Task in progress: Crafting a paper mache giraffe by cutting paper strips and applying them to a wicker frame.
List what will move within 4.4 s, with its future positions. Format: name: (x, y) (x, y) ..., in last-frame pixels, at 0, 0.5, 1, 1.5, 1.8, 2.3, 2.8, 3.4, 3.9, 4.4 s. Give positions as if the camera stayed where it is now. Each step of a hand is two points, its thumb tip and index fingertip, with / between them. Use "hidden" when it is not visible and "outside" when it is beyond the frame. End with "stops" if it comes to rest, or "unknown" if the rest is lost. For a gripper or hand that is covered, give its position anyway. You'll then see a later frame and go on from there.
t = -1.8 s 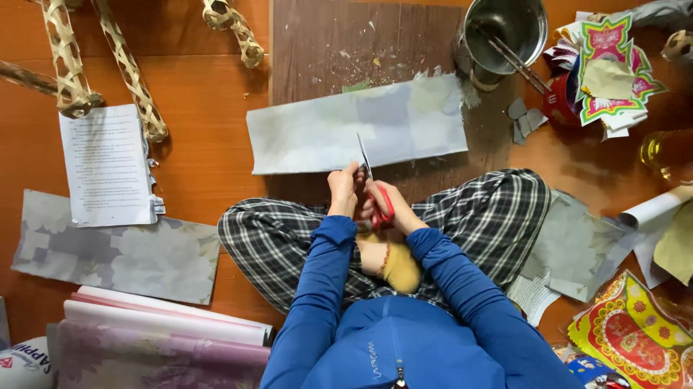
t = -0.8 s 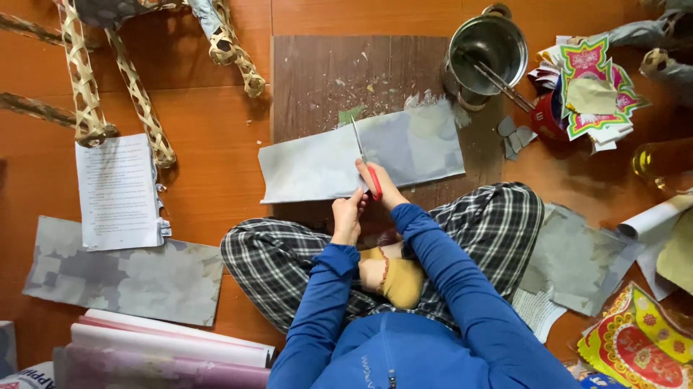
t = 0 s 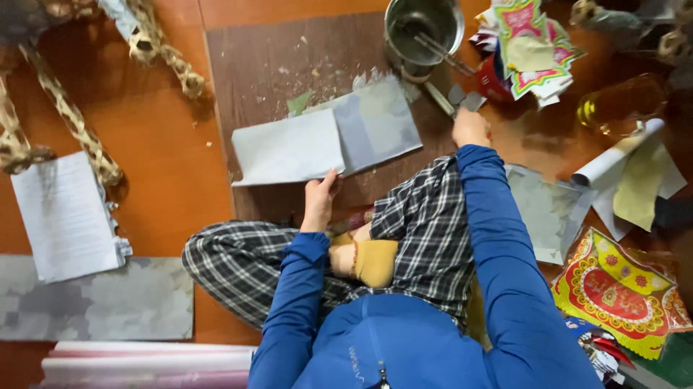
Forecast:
red-handled scissors: (450, 110) (466, 121) stops
wooden glue brush: (444, 53) (444, 53) (444, 53) (444, 53) (444, 53) (444, 53) (439, 47) (433, 75) (326, 132) (362, 197)
stack of gray patterned paper: (374, 124) (356, 132) (365, 126) (362, 125) (337, 137) (323, 131) (346, 125) (347, 123) (340, 125) (334, 128)
gray patterned paper sheet: (288, 148) (340, 130) (361, 124) (361, 122) (344, 132) (331, 127) (348, 130) (347, 124) (344, 123) (339, 125)
left hand: (335, 170)/(335, 174) (353, 190)/(350, 183) (350, 174)/(348, 178) (347, 168)/(350, 166) (332, 163)/(334, 153) (309, 158)/(304, 153) (321, 157)/(321, 150) (326, 162)/(320, 157) stops
right hand: (459, 125)/(461, 118) (407, 131)/(403, 130) (420, 129)/(419, 134) (393, 157)/(384, 138) (378, 146)/(368, 144) (444, 79)/(458, 55) (454, 57)/(456, 60) (444, 125)/(442, 101) (354, 162)/(339, 141) (393, 225)/(381, 206)

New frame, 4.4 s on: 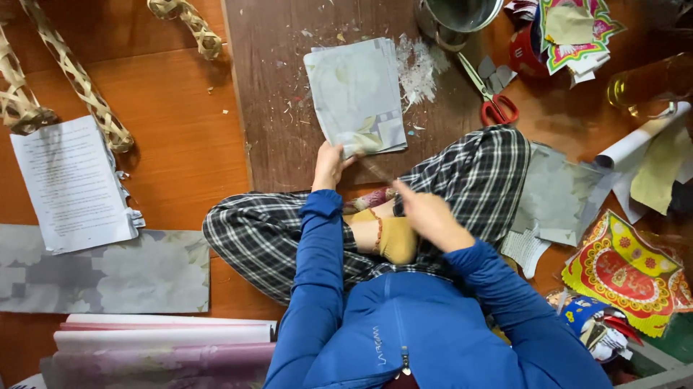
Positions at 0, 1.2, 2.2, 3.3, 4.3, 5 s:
wooden glue brush: (379, 173) (325, 95) (437, 117) (454, 13) (472, 33) (472, 33)
wicker giraffe frame: (60, 54) (60, 54) (60, 54) (60, 54) outside outside
stack of gray patterned paper: (355, 97) (369, 110) stops
gray patterned paper sheet: (355, 97) (346, 98) (348, 105) (365, 109) (378, 133) (394, 166)
left hand: (343, 141)/(335, 134) (337, 148)/(334, 141) (334, 153)/(328, 146) (354, 144)/(332, 136) (47, 141)/(18, 153) outside
right hand: (409, 203)/(396, 184) (353, 120)/(342, 110) (475, 119)/(477, 129) (450, 34)/(448, 30) (435, 145)/(426, 131) (446, 171)/(433, 166)

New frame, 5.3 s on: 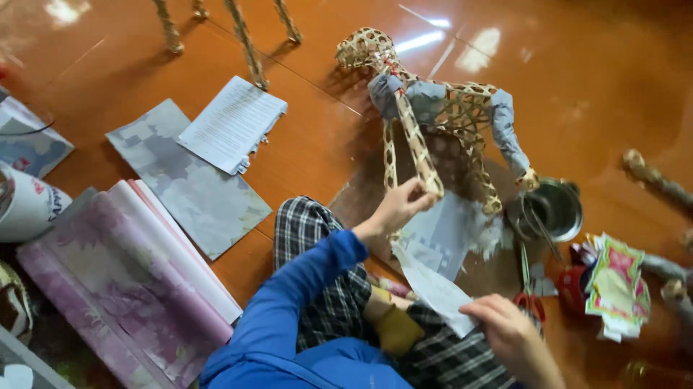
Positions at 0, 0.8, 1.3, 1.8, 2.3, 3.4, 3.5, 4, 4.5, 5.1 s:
wicker giraffe frame: (444, 106) (456, 121) (450, 123) (441, 133) (437, 129) (443, 133) (442, 133) (438, 136) (434, 141) (441, 124)
gray patterned paper sheet: (435, 290) (402, 176) (407, 170) (396, 178) (393, 170) (397, 172) (395, 173) (400, 176) (399, 182) (395, 138)
left hand: (433, 199)/(429, 200) (393, 129)/(393, 116) (402, 137)/(406, 120) (399, 137)/(407, 120) (393, 139)/(382, 117) (400, 152)/(388, 122) (399, 153)/(387, 123) (402, 150)/(386, 122) (398, 151)/(382, 123) (396, 184)/(406, 195)
right hand: (478, 322)/(463, 310) (406, 122)/(411, 122) (406, 110)/(409, 105) (382, 172)/(402, 155) (385, 166)/(394, 161) (393, 125)/(394, 121) (388, 123)/(395, 126) (450, 155)/(436, 184) (424, 186)/(412, 180) (385, 170)/(382, 151)

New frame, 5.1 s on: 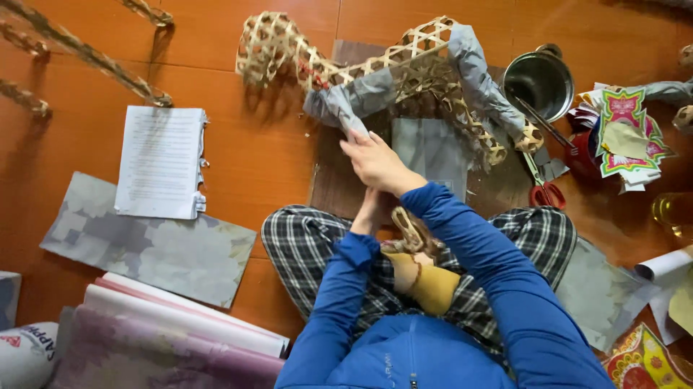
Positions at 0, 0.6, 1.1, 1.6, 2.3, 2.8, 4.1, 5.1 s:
wooden glue brush: (545, 123) (545, 123) (545, 123) (545, 123) (545, 123) (540, 88) (392, 173) (448, 165)
wicker giraffe frame: (390, 78) (405, 88) (391, 80) (373, 31) (273, 57) (270, 49) stops
gray patterned paper sheet: (349, 121) (366, 138) (353, 128) (355, 45) hidden hidden hidden hidden
gray patterned paper sheet: hidden hidden hidden hidden (428, 157) (416, 149) (404, 143) (410, 143)
left hand: (373, 172)/(388, 173) (380, 132)/(378, 137) (327, 117)/(372, 122) (353, 165)/(352, 169) (313, 127)/(331, 122) (386, 186)/(377, 189) (378, 167)/(376, 171) (378, 166)/(379, 168)
right hand: (355, 161)/(342, 141) (379, 175)/(381, 183) (420, 206)/(403, 211) (406, 142)/(396, 120) (449, 173)/(447, 161) (549, 108)/(550, 106) (405, 214)/(397, 187) (453, 209)/(453, 182)

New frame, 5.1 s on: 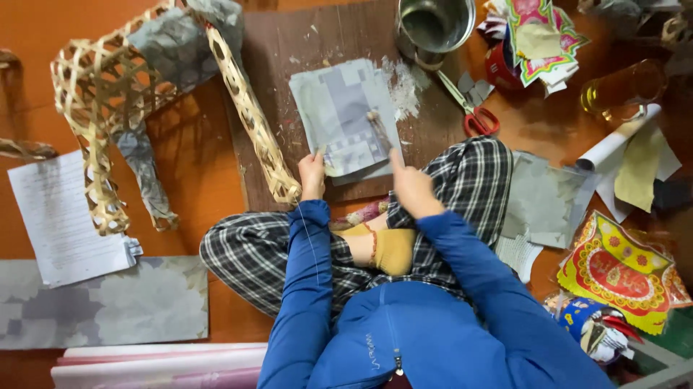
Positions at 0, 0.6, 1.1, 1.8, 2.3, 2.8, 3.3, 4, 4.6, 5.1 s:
wooden glue brush: (382, 135) (351, 130) (375, 104) (421, 52) (442, 78) stops
wicker giraffe frame: (152, 59) (152, 59) (152, 59) (152, 59) (152, 59) (162, 71) (169, 100) (181, 102) (181, 102) (178, 114)
gray patterned paper sheet: (342, 119) (349, 120) (343, 118) (356, 129) (351, 125) (344, 151) (326, 222) (243, 122) (242, 123) (240, 143)
left hand: (319, 152)/(322, 152) (322, 151)/(324, 153) (319, 151)/(322, 152) (331, 156)/(312, 157) (326, 153)/(329, 162) (261, 149)/(274, 149) (267, 156)/(272, 149) (209, 140)/(209, 139) (211, 143)/(214, 149) (217, 151)/(220, 155)
right hand: (402, 176)/(393, 149) (376, 156)/(366, 140) (387, 125)/(380, 130) (421, 68)/(410, 71) (366, 161)/(377, 140) (383, 155)/(367, 153) (297, 144)/(284, 151) (225, 41)/(235, 54) (227, 41)/(233, 41) (216, 101)/(214, 61)

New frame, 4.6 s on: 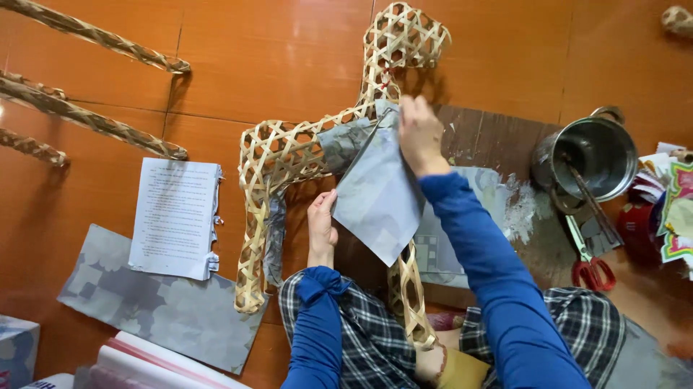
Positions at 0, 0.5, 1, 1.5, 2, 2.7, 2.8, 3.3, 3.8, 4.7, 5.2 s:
wooden glue brush: (591, 200) (591, 200) (591, 200) (591, 200) (591, 200) (591, 200) (591, 200) (591, 200) (591, 200) (586, 174) (589, 182)
wicker giraffe frame: (325, 146) (320, 156) (319, 179) (327, 173) (325, 178) (327, 178) (329, 162) (336, 151) (341, 159) (317, 98) (317, 98)
stack of gray patterned paper: (453, 227) (453, 227) (453, 227) (453, 227) (453, 227) (453, 227) (453, 227) (453, 227) (453, 227) (488, 234) (482, 234)
gray patterned paper sheet: (380, 192) (374, 193) (364, 204) (391, 181) (399, 209) (390, 183) (390, 168) (393, 159) (396, 190) (364, 123) (364, 123)
left hand: (333, 189)/(333, 194) (334, 196)/(334, 200) (405, 170)/(392, 156) (392, 165)/(386, 150) (408, 195)/(393, 165) (393, 220)/(381, 213) (391, 228)/(381, 220) (415, 200)/(390, 178) (400, 155)/(408, 177) (420, 244)/(406, 239) (419, 249)/(406, 243)
right hand: (398, 111)/(402, 113) (365, 164)/(378, 126) (384, 193)/(398, 159) (394, 289)/(407, 243) (428, 260)/(401, 254) (388, 235)/(402, 201) (379, 229)/(386, 201) (405, 259)/(398, 245) (430, 311)/(427, 264) (594, 193)/(596, 189) (605, 200)/(602, 205)

